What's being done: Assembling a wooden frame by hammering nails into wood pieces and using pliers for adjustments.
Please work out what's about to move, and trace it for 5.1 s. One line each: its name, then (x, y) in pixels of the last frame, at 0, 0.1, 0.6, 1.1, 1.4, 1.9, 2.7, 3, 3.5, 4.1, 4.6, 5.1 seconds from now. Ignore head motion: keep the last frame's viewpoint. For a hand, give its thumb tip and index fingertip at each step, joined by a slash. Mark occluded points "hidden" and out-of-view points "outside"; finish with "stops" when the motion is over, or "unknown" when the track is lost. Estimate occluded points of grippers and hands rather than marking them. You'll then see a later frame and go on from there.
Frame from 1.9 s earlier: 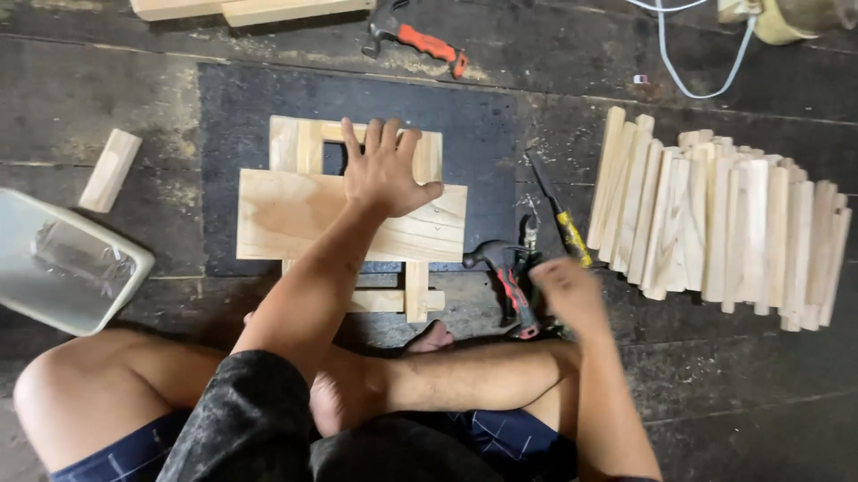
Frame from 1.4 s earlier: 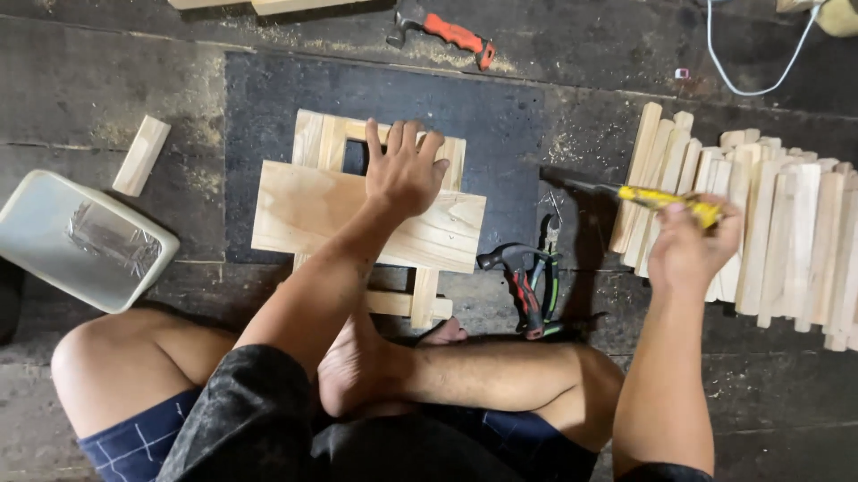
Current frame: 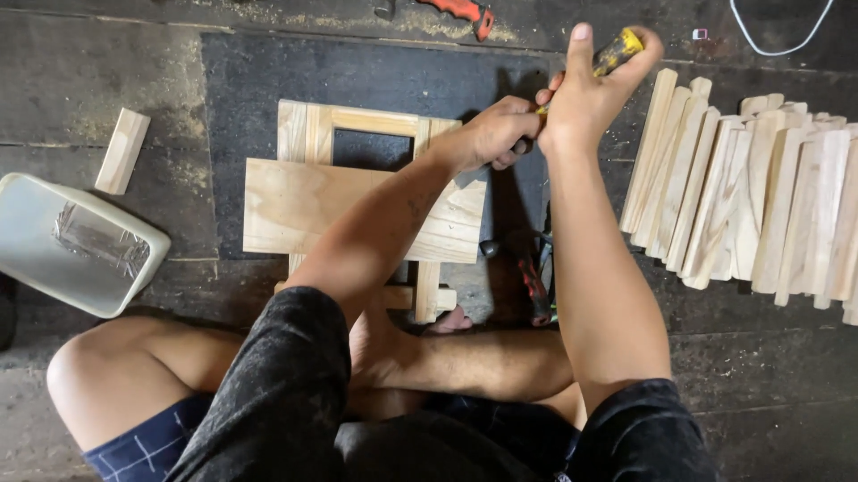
claw hammer with red and black handle: (530, 274) (530, 274) (530, 274) (530, 274) (530, 274) (530, 274) (516, 117) (501, 123) (500, 117) (487, 135) (479, 152) (489, 140)
chisel with yellow and black handle: (550, 107) (548, 100) (543, 102) (547, 102) (572, 122) (611, 228) (575, 179) stops
wooden frame with wide board: (365, 210) (365, 210) (365, 210) (365, 210) (365, 210) (365, 210) (362, 178) (368, 176) (367, 172) (368, 162) stops
left hand: (534, 129)/(531, 134) (534, 125)/(531, 130) (526, 136)/(541, 121) (530, 127)/(546, 103) (528, 158)/(535, 110) (450, 118)/(429, 111) (438, 105)/(430, 89) (440, 107)/(432, 92) (442, 105)/(433, 91) (448, 98)/(442, 85) (445, 104)/(445, 87) (447, 107)/(446, 82)
right hand: (584, 33)/(625, 32) (578, 32)/(628, 22) (559, 47)/(622, 16) (573, 27)/(610, 14) (602, 57)/(659, 34) (533, 239)/(562, 231) (533, 156)/(529, 115) (522, 164)/(513, 138) (526, 160)/(520, 132) (538, 182)/(543, 132) (528, 194)/(519, 162) (539, 181)/(543, 137)

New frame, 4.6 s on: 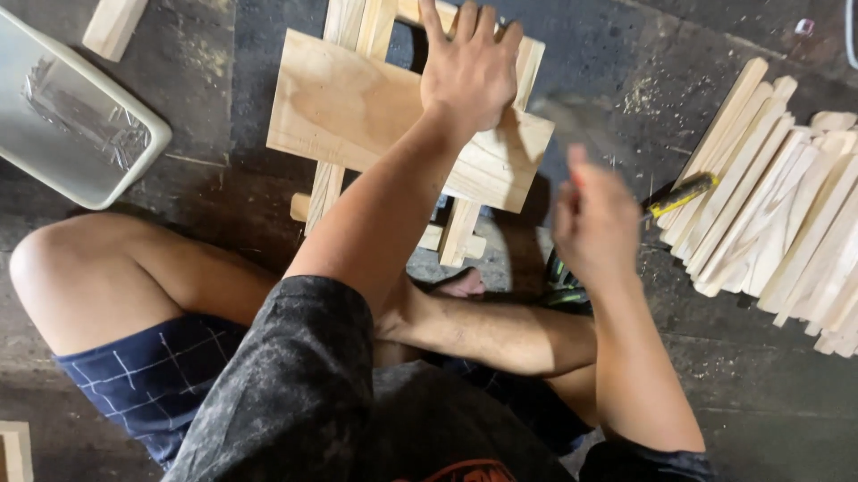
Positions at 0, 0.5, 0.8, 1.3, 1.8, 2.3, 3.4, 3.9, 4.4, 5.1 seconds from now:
claw hammer with red and black handle: (576, 150) (613, 143) (619, 150) (624, 148) (620, 167) (650, 164) (619, 113) (603, 168) (568, 161) (556, 164)
wooden frame with wide board: (409, 120) (409, 124) (409, 125) (411, 130) (407, 136) (406, 142) (403, 130) (405, 126) (400, 119) (398, 122)
left hand: (495, 61)/(499, 40) (496, 66)/(502, 35) (493, 62)/(496, 40) (501, 71)/(500, 47) (494, 76)/(496, 45) (509, 86)/(496, 58) (498, 63)/(494, 42) (498, 70)/(497, 41) (499, 53)/(495, 33) (497, 59)/(496, 29)
right hand: (571, 189)/(574, 152) (593, 179)/(614, 132) (592, 183)/(617, 155) (597, 184)/(622, 137) (586, 193)/(611, 165) (609, 195)/(647, 159) (601, 167)/(624, 84) (579, 195)/(611, 160) (557, 198)/(573, 159) (548, 204)/(554, 153)

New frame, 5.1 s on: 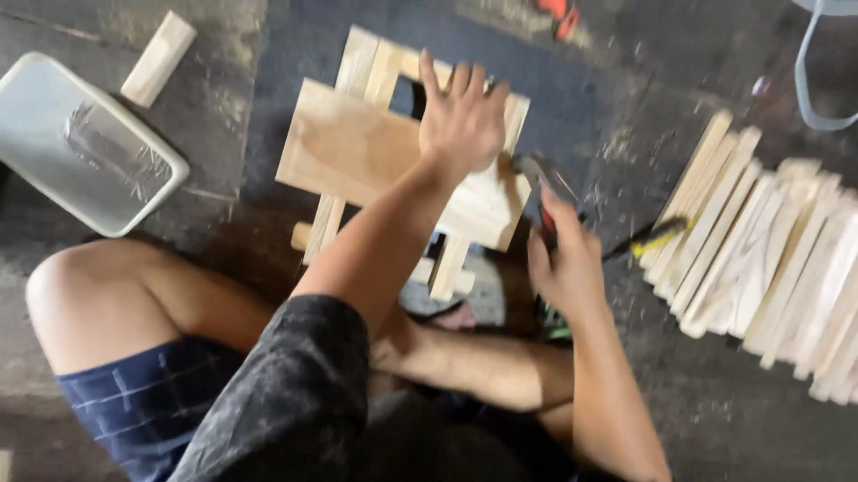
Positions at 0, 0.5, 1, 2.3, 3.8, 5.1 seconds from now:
claw hammer with red and black handle: (546, 201) (545, 201) (538, 227) (547, 219) (557, 220) (569, 228)
wooden frame with wide board: (405, 163) (401, 167) (394, 167) (415, 169) (424, 162) (417, 156)
left hand: (493, 113)/(492, 88) (485, 114)/(485, 92) (485, 95)/(484, 86) (493, 141)/(459, 144) (506, 143)/(470, 141) (498, 131)/(467, 127)
right hand: (540, 240)/(544, 194) (534, 238)/(544, 204) (530, 248)/(540, 219) (536, 257)/(549, 223) (544, 259)/(553, 238) (538, 249)/(553, 249)

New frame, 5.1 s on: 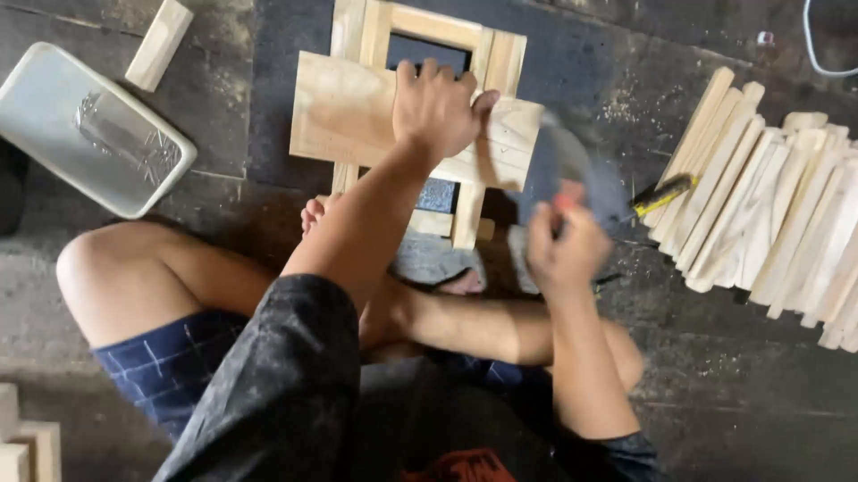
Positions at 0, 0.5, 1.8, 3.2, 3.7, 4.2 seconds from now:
claw hammer with red and black handle: (566, 185) (568, 190) (568, 222) (554, 182) (526, 186) (573, 184)
left hand: (494, 91)/(464, 90) (495, 102)/(462, 104) (497, 136)/(454, 99) (489, 115)/(457, 89) (484, 119)/(457, 92) (478, 114)/(456, 90)
right hand: (536, 207)/(551, 206) (546, 216)/(555, 211) (552, 252)/(578, 214) (538, 223)/(552, 190) (511, 225)/(520, 193) (547, 213)/(572, 192)

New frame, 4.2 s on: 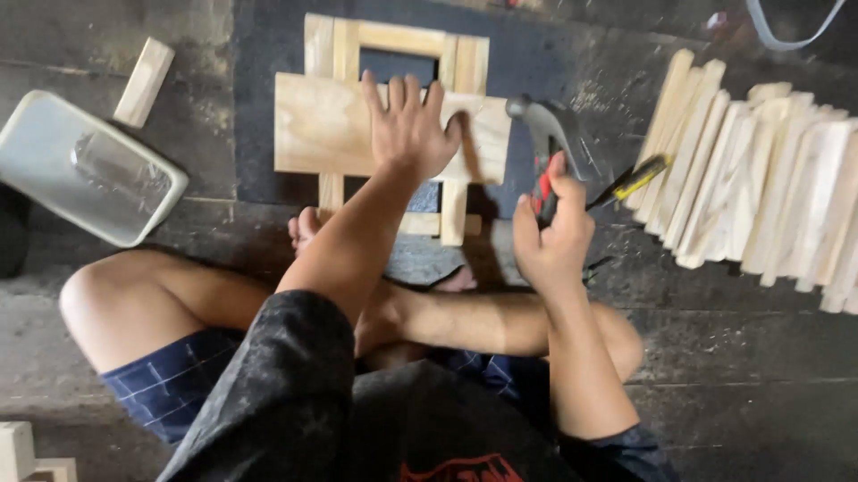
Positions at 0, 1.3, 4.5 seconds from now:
claw hammer with red and black handle: (547, 167) (524, 174) (511, 217)
wooden frame with wide board: (391, 129) (391, 128) (361, 96)
left hand: (455, 115)/(431, 94) (453, 111)/(431, 85) outside
right hand: (526, 199)/(547, 175) (507, 206)/(510, 188) (527, 221)/(551, 197)

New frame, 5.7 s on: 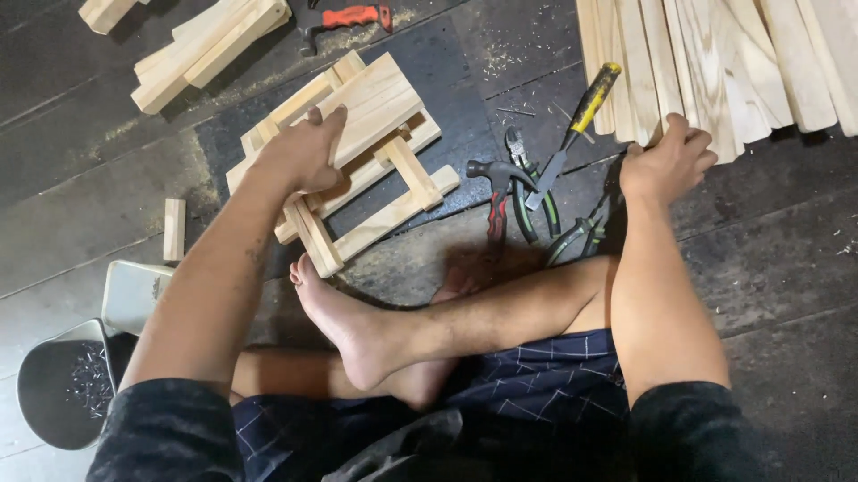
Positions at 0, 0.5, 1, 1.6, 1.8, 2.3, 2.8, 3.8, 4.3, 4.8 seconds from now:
wooden frame with wide board: (335, 147) (349, 148) (350, 145) (351, 156) (331, 163) (330, 158) (320, 173) stops
narrow wooden slat: (664, 60) (664, 60) (664, 60) (650, 75) (642, 71) (628, 93) (363, 258) (359, 263) (347, 255) (344, 252)
left hand: (332, 180)/(340, 109) (314, 166)/(334, 104) (304, 148)/(326, 96) (320, 162)/(336, 105) (372, 202)/(348, 135) (378, 207)/(368, 153) (297, 268)/(275, 248) (313, 284)/(308, 269) stops
right hand: (640, 152)/(666, 122) (670, 161)/(675, 123) (675, 155)/(674, 130) (662, 161)/(669, 140) (650, 150)/(658, 139) (704, 150)/(709, 144) (443, 222)/(447, 215) (441, 251)/(453, 232) (447, 240)/(464, 237) (445, 239)/(467, 244)

